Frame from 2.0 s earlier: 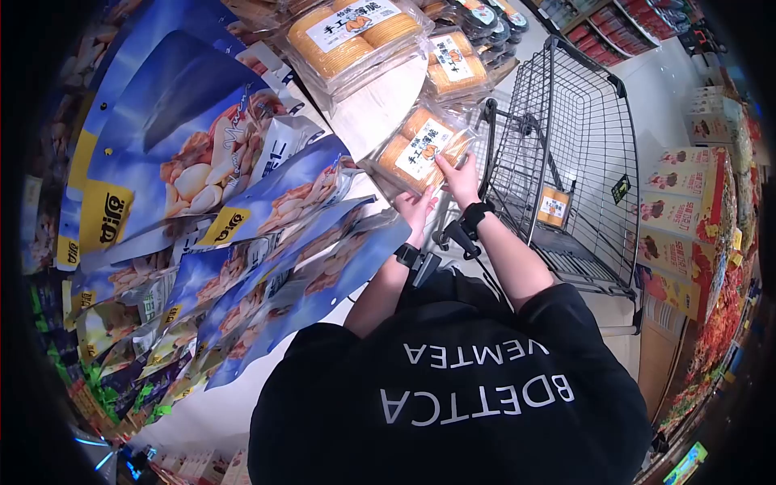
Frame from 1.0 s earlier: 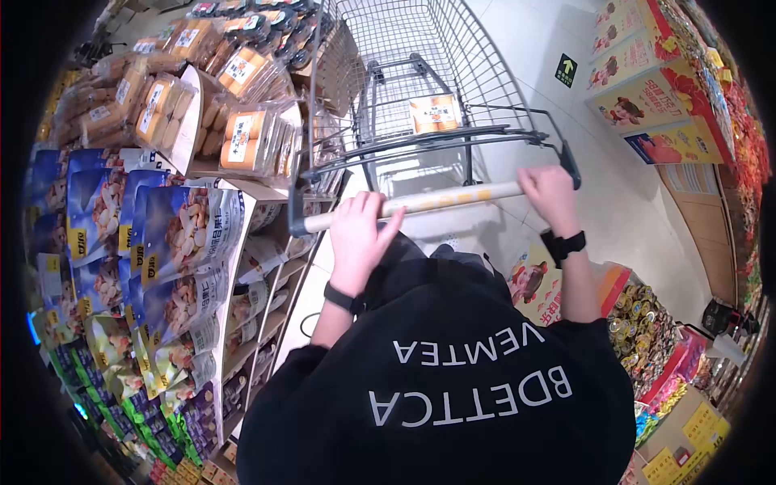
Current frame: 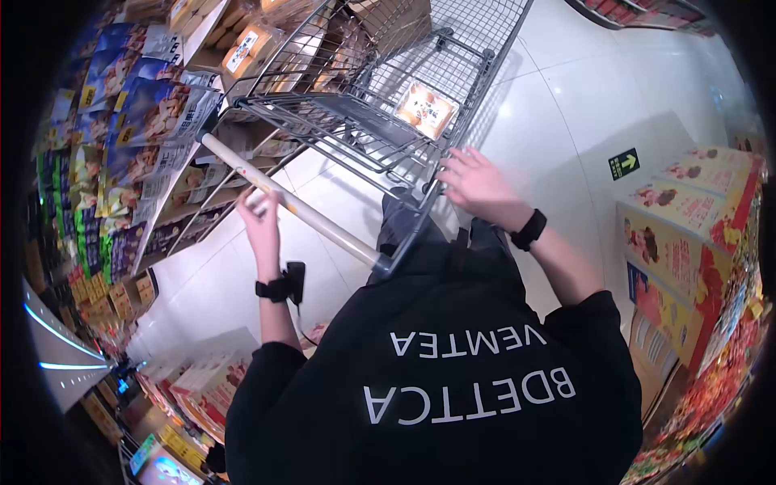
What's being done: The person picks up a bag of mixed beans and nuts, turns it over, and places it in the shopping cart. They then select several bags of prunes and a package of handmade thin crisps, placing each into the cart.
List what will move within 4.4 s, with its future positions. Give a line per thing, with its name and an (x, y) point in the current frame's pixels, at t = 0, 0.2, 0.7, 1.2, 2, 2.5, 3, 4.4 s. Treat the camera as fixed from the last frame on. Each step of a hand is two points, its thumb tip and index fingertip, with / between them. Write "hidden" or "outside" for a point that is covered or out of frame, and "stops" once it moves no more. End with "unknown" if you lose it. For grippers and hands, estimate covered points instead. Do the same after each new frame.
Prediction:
metal wire shopping cart: (388, 91) (408, 87) (396, 72) (382, 33) stops
clear package of handmade thin crisps: (426, 110) (426, 110) (426, 110) (426, 110) (420, 102) (378, 28) outside outside
left hand: (272, 194)/(247, 189) (337, 220)/(290, 204) (322, 216)/(278, 201) (371, 63)/(362, 57) (412, 103)/(403, 115) (363, 31)/(360, 54) outside outside
right hand: (451, 188)/(447, 179) (450, 186)/(444, 180) (441, 161)/(427, 158) (419, 79)/(422, 81) (416, 91)/(423, 85) (380, 12)/(378, 12) outside (353, 21)/(349, 23)

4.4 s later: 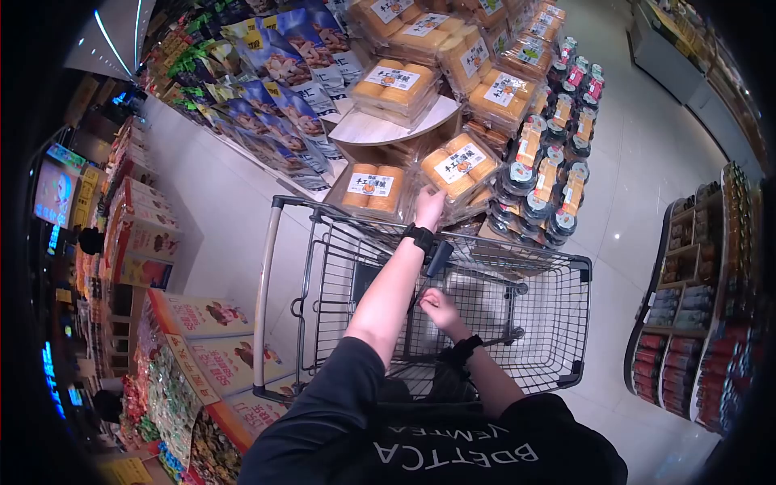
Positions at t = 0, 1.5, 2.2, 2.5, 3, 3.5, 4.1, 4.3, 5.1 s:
metal wire shopping cart: (443, 297) (339, 333) (280, 301) (242, 278) (192, 253) (173, 229) (163, 198) (158, 193) (150, 181)
left hand: (443, 189)/(436, 185) (249, 347)/(257, 334) (227, 253)/(232, 251) (203, 231)/(207, 229) (181, 206)/(185, 204) (171, 187)/(174, 185) (164, 165)/(166, 164) (163, 160)/(164, 159) (155, 152)/(156, 151)
right hand: (421, 301)/(420, 296) (276, 357)/(289, 361) (218, 318)/(223, 324) (194, 288)/(197, 295) (167, 249)/(169, 254) (156, 223)/(157, 227) (149, 192)/(150, 196) (145, 187)/(145, 192) (141, 181)/(141, 185)

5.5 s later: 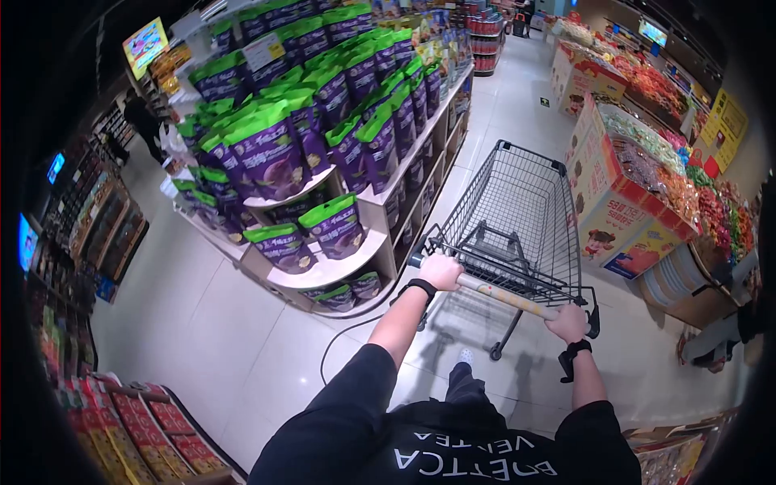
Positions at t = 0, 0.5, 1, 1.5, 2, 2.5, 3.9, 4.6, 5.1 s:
metal wire shopping cart: (512, 230) (455, 309) (436, 342) (430, 344) (428, 346) (426, 351) (430, 351) (469, 352) (475, 351)
left hand: (455, 283)/(453, 277) (396, 366)/(395, 359) (374, 391)/(373, 384) (376, 392)/(374, 384) (377, 392)/(375, 384) (377, 397)/(375, 389) (376, 397)/(373, 388) (374, 391)/(370, 385) (377, 395)/(374, 390)
right hand: (548, 320)/(552, 314) (506, 403)/(515, 398) (489, 426)/(499, 419) (490, 425)/(499, 420) (490, 425)/(500, 419) (490, 427)/(502, 420) stops

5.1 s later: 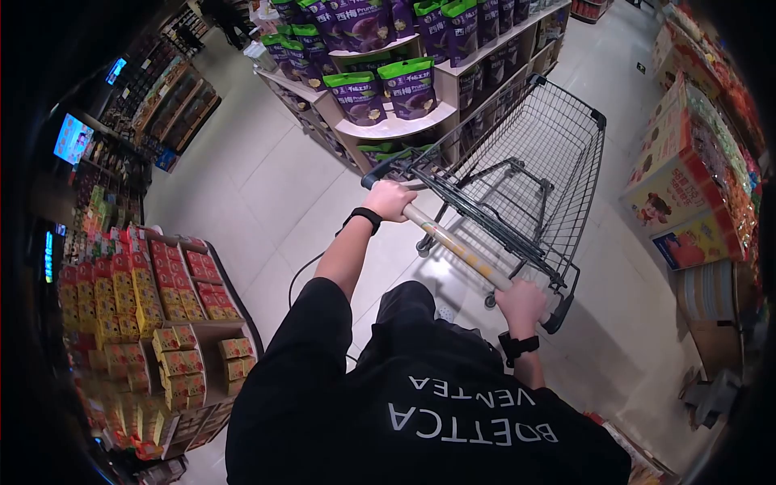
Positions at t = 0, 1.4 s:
metal wire shopping cart: (507, 188) (498, 233)
left hand: (404, 211)/(403, 203) (394, 315)/(388, 309)
right hand: (499, 290)/(513, 290) (497, 373)/(509, 372)

